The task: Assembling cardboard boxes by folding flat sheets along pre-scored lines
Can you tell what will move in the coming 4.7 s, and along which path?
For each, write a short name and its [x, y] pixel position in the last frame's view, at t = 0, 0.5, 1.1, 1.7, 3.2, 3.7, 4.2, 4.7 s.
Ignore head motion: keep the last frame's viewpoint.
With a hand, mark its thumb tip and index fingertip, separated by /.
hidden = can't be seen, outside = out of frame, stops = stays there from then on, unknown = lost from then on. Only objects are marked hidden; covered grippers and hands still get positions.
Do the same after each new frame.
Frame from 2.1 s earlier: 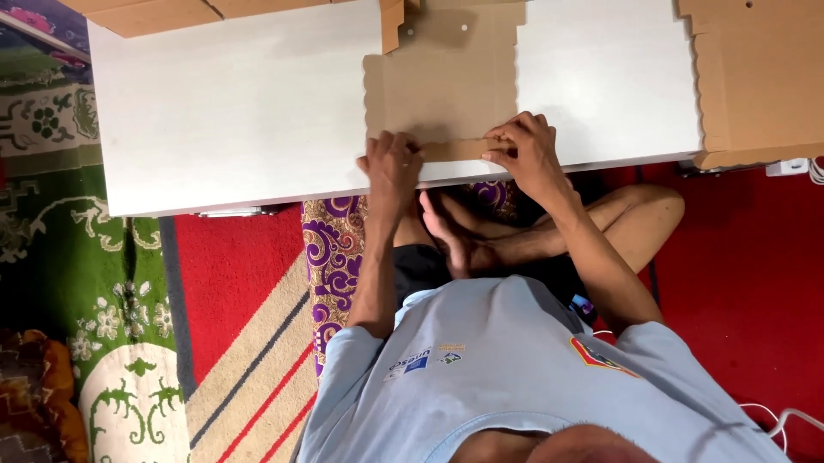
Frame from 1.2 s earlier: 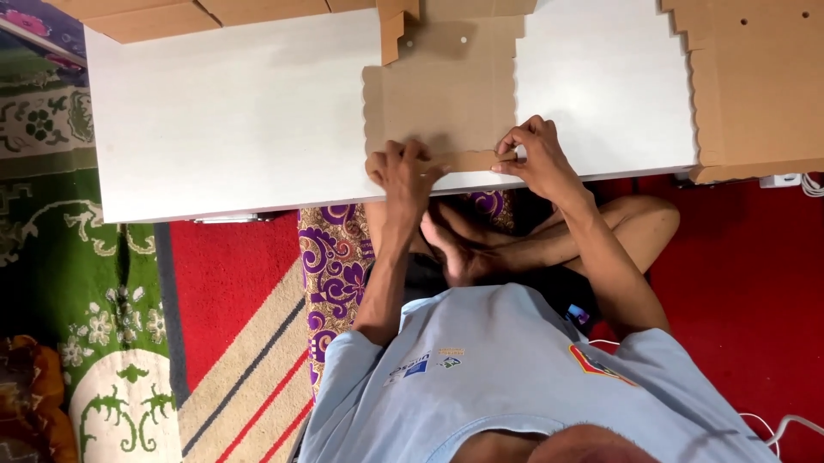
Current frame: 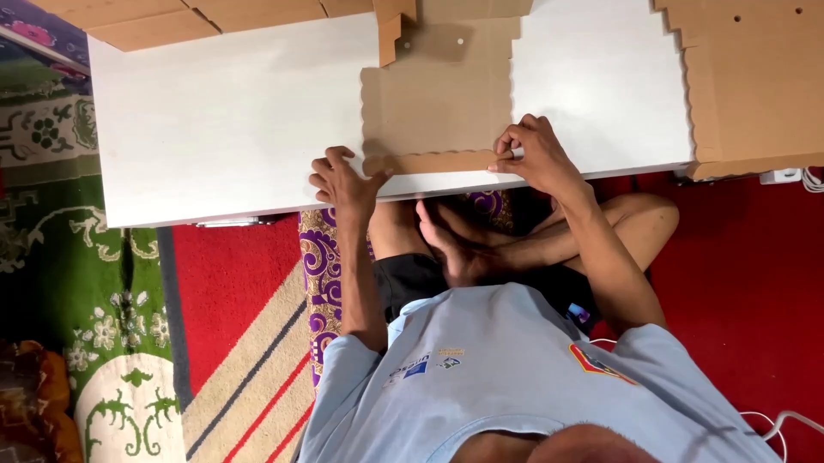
left hand: [388, 173]/[351, 156] [474, 170]/[461, 145] [382, 171]/[353, 153] [480, 167]/[467, 152] [388, 172]/[379, 165] [476, 169]/[474, 160] [394, 168]/[384, 162] [382, 170]/[375, 164]
right hand: [492, 174]/[501, 158] [485, 172]/[498, 157] [489, 174]/[500, 158] [489, 172]/[500, 158] [469, 173]/[484, 157] [488, 169]/[502, 157] [492, 171]/[504, 160] [395, 173]/[409, 160]

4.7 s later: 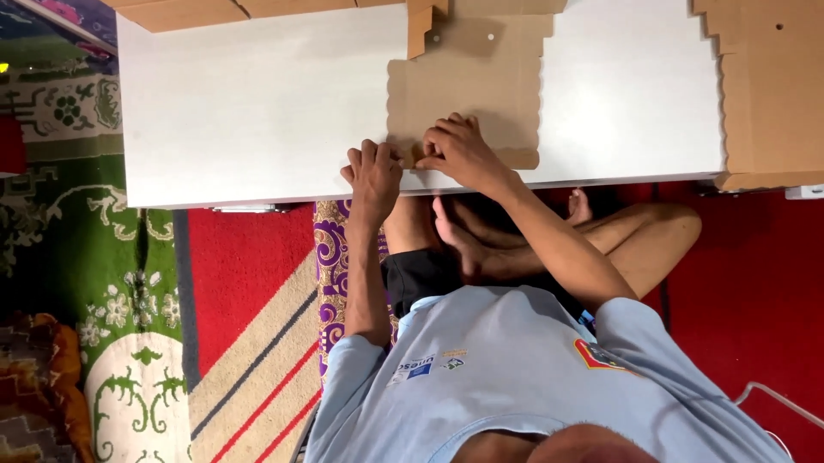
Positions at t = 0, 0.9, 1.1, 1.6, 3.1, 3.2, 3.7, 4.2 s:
flat brown cardboard box blank: [469, 66] [469, 72] [470, 69] [464, 69] [481, 86] [483, 87] [504, 96] [541, 98]
left hand: [403, 164]/[397, 158] [407, 163]/[397, 160] [407, 164]/[398, 160] [404, 164]/[395, 159] [409, 158]/[393, 153] [428, 171]/[400, 147] [420, 161]/[410, 130] [439, 141]/[425, 113]
right hand: [417, 168]/[432, 156] [471, 167]/[486, 162] [416, 163]/[425, 157] [499, 170]/[513, 162] [494, 183]/[507, 181] [498, 172]/[505, 170] [522, 152]/[529, 141] [500, 168]/[523, 125]

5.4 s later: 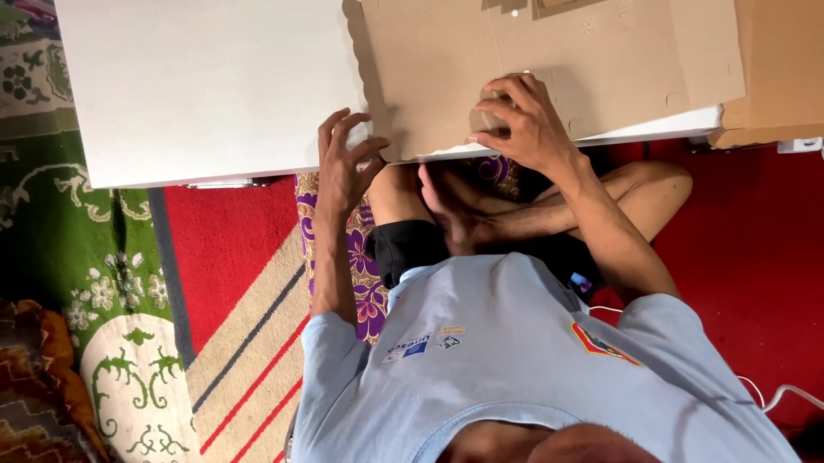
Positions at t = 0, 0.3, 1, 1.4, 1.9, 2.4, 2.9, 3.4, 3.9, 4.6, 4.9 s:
left hand: [382, 159]/[386, 145] [391, 142]/[383, 144] [381, 148]/[379, 137] [382, 145]/[378, 135] [375, 144]/[359, 137] [375, 146]/[333, 131] [371, 149]/[320, 134] [376, 152]/[322, 131] [375, 150]/[325, 133] [367, 144]/[308, 135] [384, 142]/[325, 130]
right hand: [473, 137]/[478, 109] [429, 150]/[430, 137] [387, 146]/[396, 136] [390, 146]/[393, 137] [387, 148]/[394, 135] [391, 148]/[398, 137] [390, 150]/[395, 137] [392, 144]/[401, 137] [391, 150]/[399, 139] stops

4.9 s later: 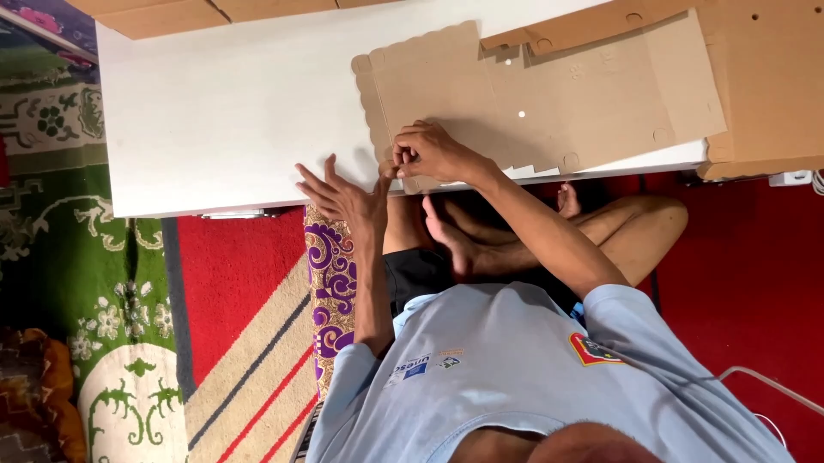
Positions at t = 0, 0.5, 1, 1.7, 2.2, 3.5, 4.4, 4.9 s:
left hand: [391, 169]/[336, 156] [366, 174]/[314, 159] [370, 171]/[315, 159] [382, 168]/[326, 151] [376, 170]/[323, 154] [373, 170]/[318, 164] [388, 169]/[337, 161] [381, 173]/[354, 166]

